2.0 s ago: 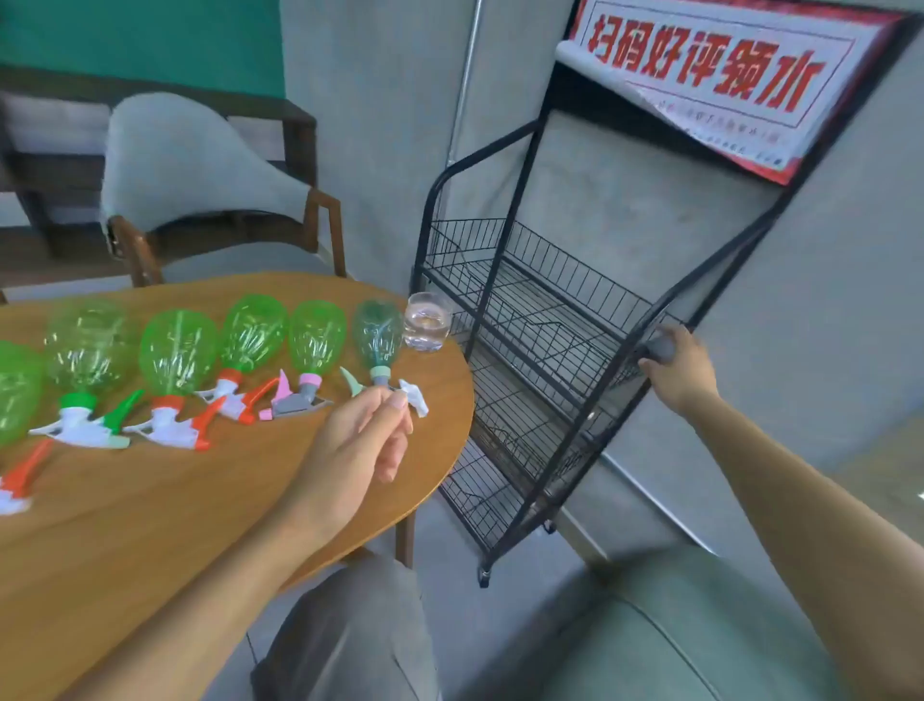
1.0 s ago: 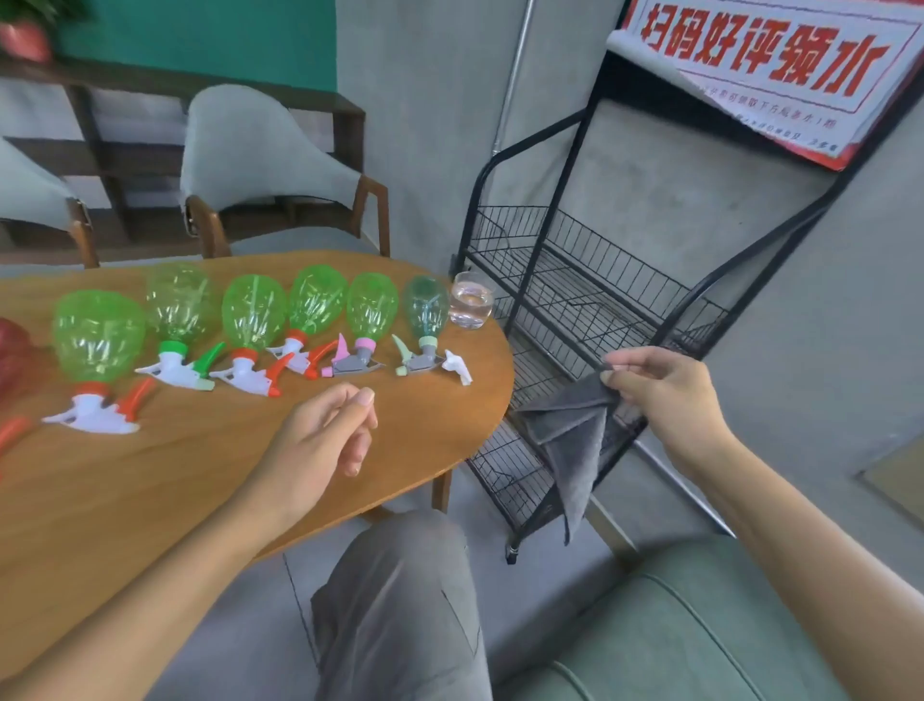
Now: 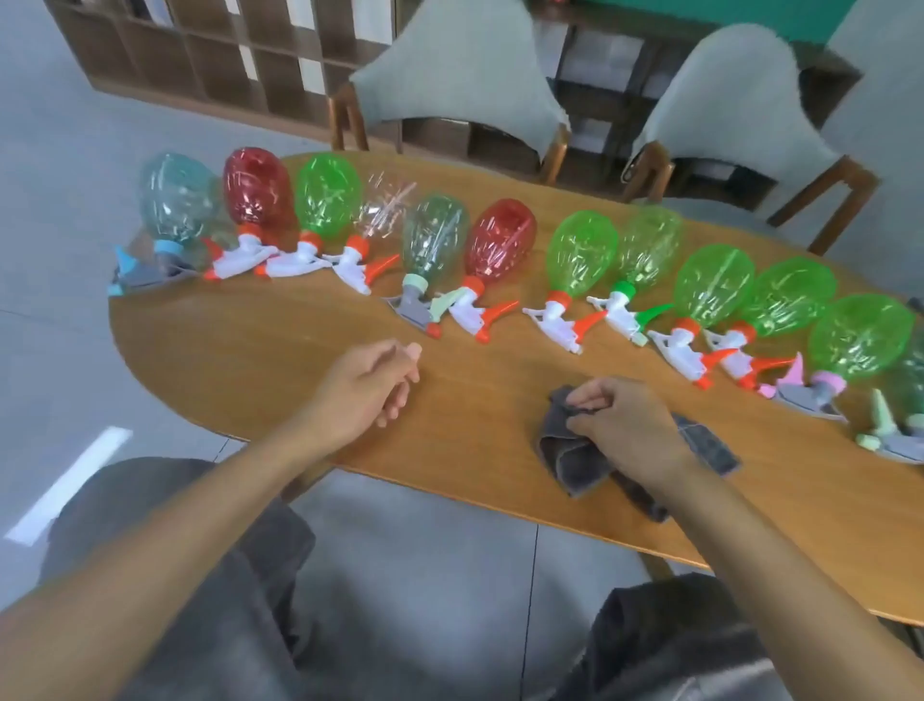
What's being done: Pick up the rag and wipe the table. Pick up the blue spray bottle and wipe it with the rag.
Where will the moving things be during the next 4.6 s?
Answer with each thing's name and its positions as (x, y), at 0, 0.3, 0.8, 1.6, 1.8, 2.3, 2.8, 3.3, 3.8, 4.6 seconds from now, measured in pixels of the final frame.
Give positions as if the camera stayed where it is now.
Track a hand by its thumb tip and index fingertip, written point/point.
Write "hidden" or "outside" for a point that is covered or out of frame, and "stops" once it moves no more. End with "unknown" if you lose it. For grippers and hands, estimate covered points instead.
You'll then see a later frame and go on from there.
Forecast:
dark grey rag: (614, 452) (526, 399) (498, 402) (490, 408) (479, 407) (468, 402) (458, 394) (462, 395) (393, 375) (348, 342)
blue translucent spray bottle with grey head and blue trigger: (176, 217) (176, 217) (176, 217) (176, 217) (171, 206) (125, 209) (144, 217) (274, 308) (291, 330) (291, 334)
left hand: (413, 345)/(411, 381) (381, 291)/(375, 325) (295, 319)/(284, 351) (169, 288)/(159, 267) (166, 287)/(142, 265) (69, 227)/(63, 205) outside/(23, 127) (219, 228)/(249, 232) (274, 222)/(292, 197) (284, 181)/(303, 195)
right hand: (574, 416)/(566, 405) (459, 405)/(443, 390) (437, 386)/(428, 375) (414, 366)/(420, 373) (398, 361)/(399, 364) (391, 367)/(396, 390) (392, 342)/(386, 339) (375, 381)/(390, 378) (380, 332)/(383, 344) (295, 342)/(292, 300)

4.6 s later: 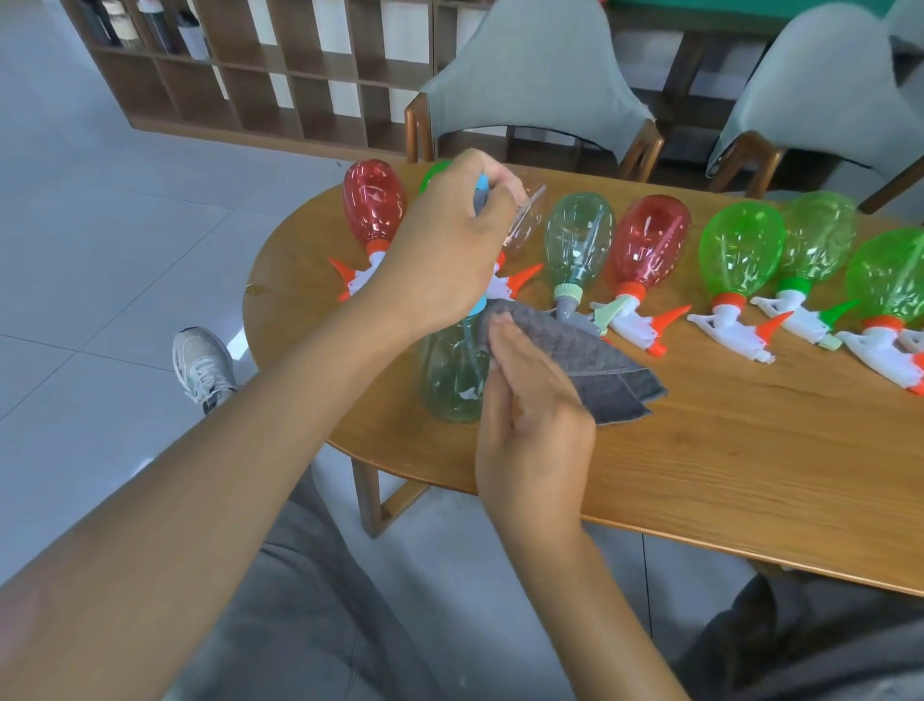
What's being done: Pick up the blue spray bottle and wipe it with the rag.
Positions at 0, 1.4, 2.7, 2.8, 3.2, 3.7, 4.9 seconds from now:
dark grey rag: (575, 364) (568, 380) (513, 360) (514, 364) (532, 369) (527, 376) (493, 366)
blue translucent spray bottle with grey head and blue trigger: (459, 358) (464, 351) (449, 359) (449, 360) (458, 353) (452, 346) (442, 352)
left hand: (505, 182)/(516, 198) (494, 193)/(514, 215) (528, 200)/(523, 243) (528, 201)/(522, 243) (541, 198)/(524, 234) (556, 209)/(491, 237) (554, 198)/(482, 261)
right hand: (507, 367)/(500, 319) (496, 412)/(504, 393) (500, 343)/(496, 332) (502, 354)/(500, 341) (489, 411)/(500, 386) (511, 384)/(518, 367) (486, 351)/(493, 343)

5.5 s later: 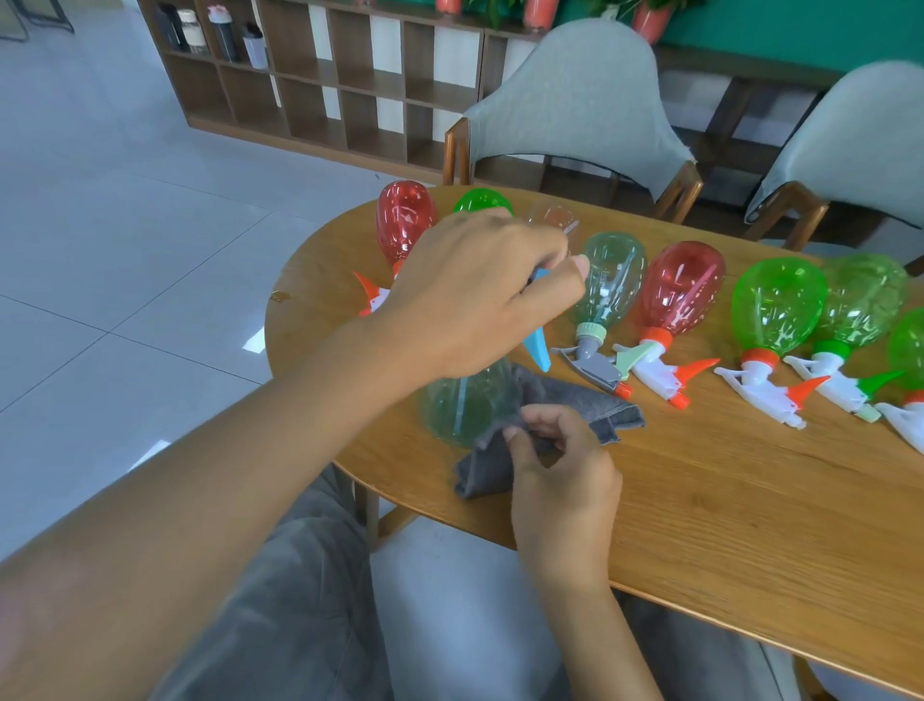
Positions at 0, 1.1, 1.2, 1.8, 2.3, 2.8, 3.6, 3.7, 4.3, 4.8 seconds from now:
dark grey rag: (531, 412) (514, 417) (516, 420) (526, 423) (508, 388) (499, 398) (506, 423) (500, 420) (484, 391) (474, 407)
blue translucent spray bottle with grey head and blue trigger: (469, 386) (459, 393) (459, 392) (463, 382) (443, 384) (437, 389) (454, 355) (451, 355) (429, 365) (430, 371)
left hand: (579, 251)/(528, 296) (559, 277)/(548, 249) (557, 279)/(548, 250) (493, 285)/(521, 272) (457, 279)/(504, 274) (462, 287)/(515, 282) (481, 260)/(513, 222) (477, 272)/(513, 225) (454, 256)/(478, 259) (450, 261)/(442, 276)
right hand: (510, 427)/(513, 418) (505, 377)/(513, 364) (507, 391)/(514, 379) (510, 420)/(525, 407) (493, 350)/(510, 340) (489, 367)/(491, 354) (495, 418)/(512, 405) (501, 398)/(524, 386) (477, 366)/(487, 359) (481, 372)/(482, 364)

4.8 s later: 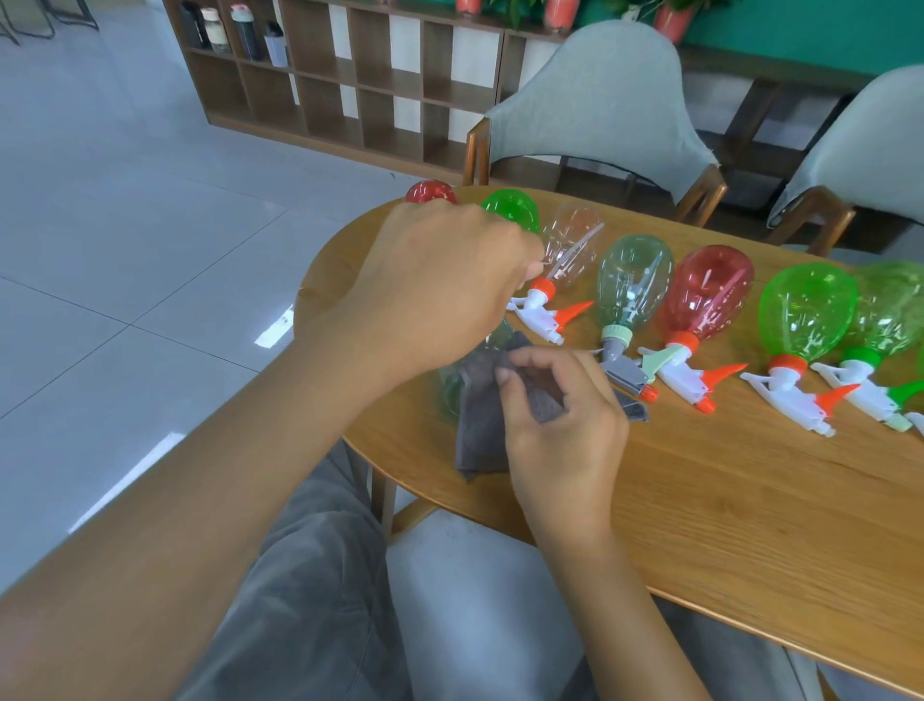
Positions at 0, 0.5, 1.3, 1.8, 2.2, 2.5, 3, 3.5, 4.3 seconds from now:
dark grey rag: (505, 406) (529, 415) (509, 401) (502, 423) (529, 415) (514, 402) (496, 400) (503, 410) (527, 420)
left hand: (486, 261)/(480, 276) (563, 233)/(476, 275) (527, 235)/(560, 209) (524, 242)/(531, 256) (524, 236)/(566, 250) (505, 245)/(573, 254) (502, 242)/(564, 264) (500, 250)/(559, 271) (521, 237)/(537, 163)
right hand: (513, 372)/(514, 364) (509, 417)/(518, 411) (518, 367)/(508, 356) (498, 398)/(509, 380) (509, 419)/(515, 409) (522, 355)/(526, 346) (509, 368)/(499, 361) (508, 373)/(509, 361) (500, 433)/(509, 412)

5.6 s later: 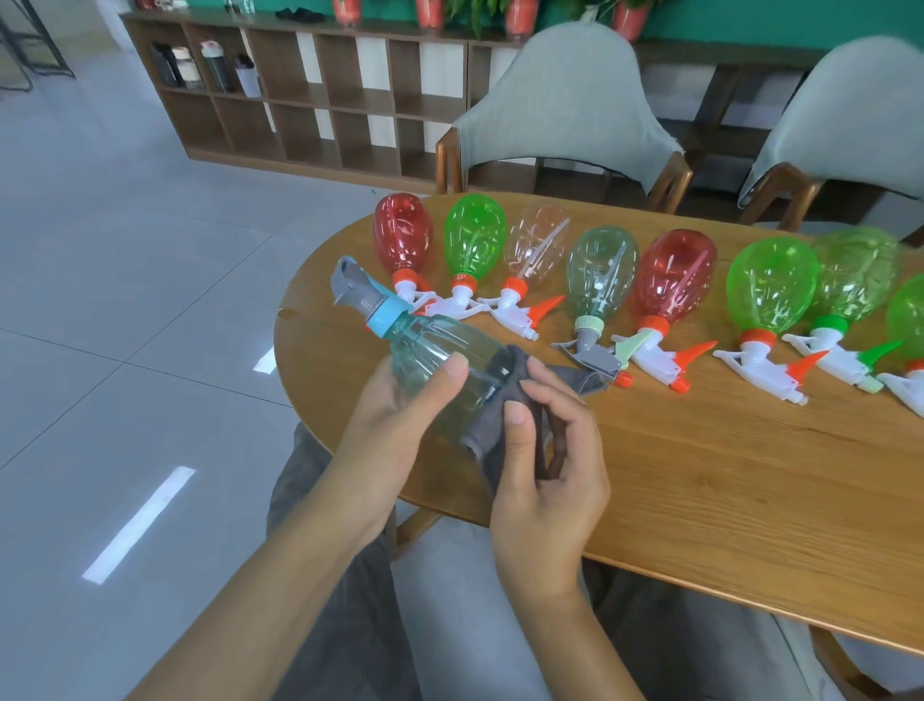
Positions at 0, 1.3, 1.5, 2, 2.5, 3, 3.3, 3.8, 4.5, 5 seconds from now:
dark grey rag: (517, 408) (530, 468) (530, 461) (534, 481) (536, 492) (554, 488) (587, 479) (567, 487) (572, 473) (546, 447)
blue translucent spray bottle with grey head and blue trigger: (433, 357) (483, 329) (470, 330) (478, 344) (472, 365) (484, 362) (453, 367) (445, 393) (488, 404) (483, 399)
left hand: (466, 363)/(459, 339) (518, 331)/(505, 312) (488, 324)/(491, 305) (500, 332)/(501, 320) (499, 333)/(513, 347) (505, 359)/(497, 331) (474, 397)/(456, 336) (447, 424)/(457, 349) (511, 433)/(500, 372) (503, 426)/(499, 370)
right hand: (523, 404)/(528, 385) (549, 423)/(553, 397) (577, 420)/(570, 395) (551, 436)/(550, 440) (557, 433)/(555, 433) (597, 417)/(598, 408) (635, 408)/(630, 393) (587, 410)/(581, 387) (599, 406)/(621, 388) (580, 369)/(593, 375)

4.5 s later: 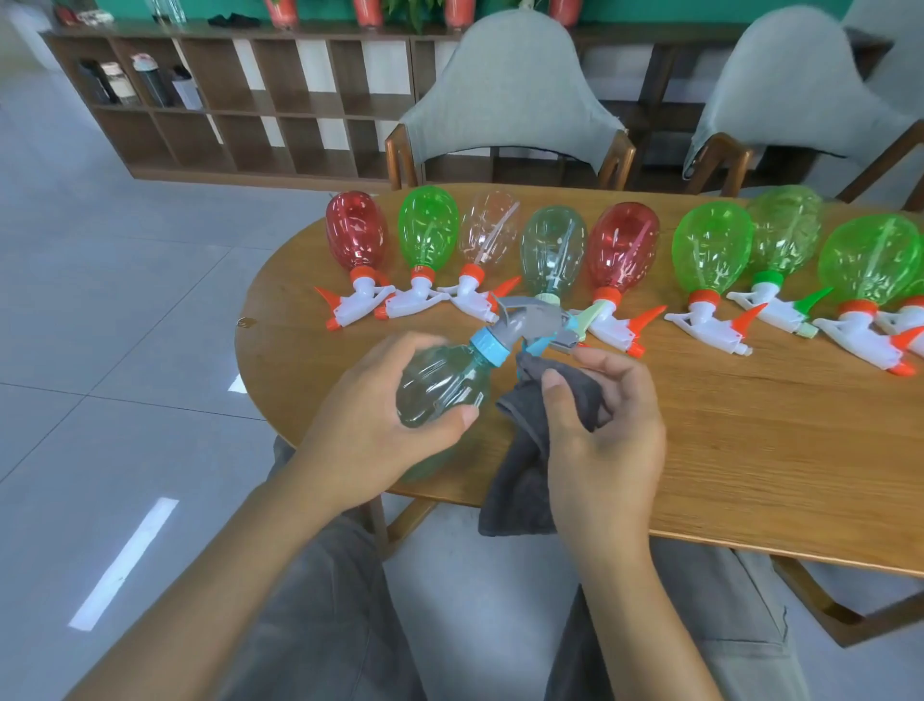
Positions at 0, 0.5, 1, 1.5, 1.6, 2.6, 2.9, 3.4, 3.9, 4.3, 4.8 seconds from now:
dark grey rag: (534, 441) (507, 419) (503, 431) (509, 424) (511, 422) (525, 401) (526, 410) (527, 423) (536, 424) (536, 429) (550, 403)
blue translucent spray bottle with grey head and blue trigger: (450, 386) (446, 381) (443, 383) (447, 385) (449, 384) (463, 383) (456, 386) (472, 376) (474, 391) stops
left hand: (473, 410)/(457, 353) (463, 403)/(456, 351) (460, 407)/(455, 358) (465, 415)/(452, 360) (466, 415)/(454, 359) (488, 416)/(459, 358) (459, 400)/(455, 352) (496, 419)/(468, 325) (488, 390)/(475, 349) (489, 401)/(475, 343) (523, 440)/(476, 356)
right hand: (554, 374)/(571, 355) (532, 341)/(543, 345) (534, 340)/(543, 354) (535, 350)/(544, 347) (531, 351)/(536, 341) (534, 339)/(539, 339) (535, 353)/(540, 351) (526, 363)/(531, 361) (523, 376)/(529, 379) (535, 362)/(545, 366) (549, 361)/(546, 354)

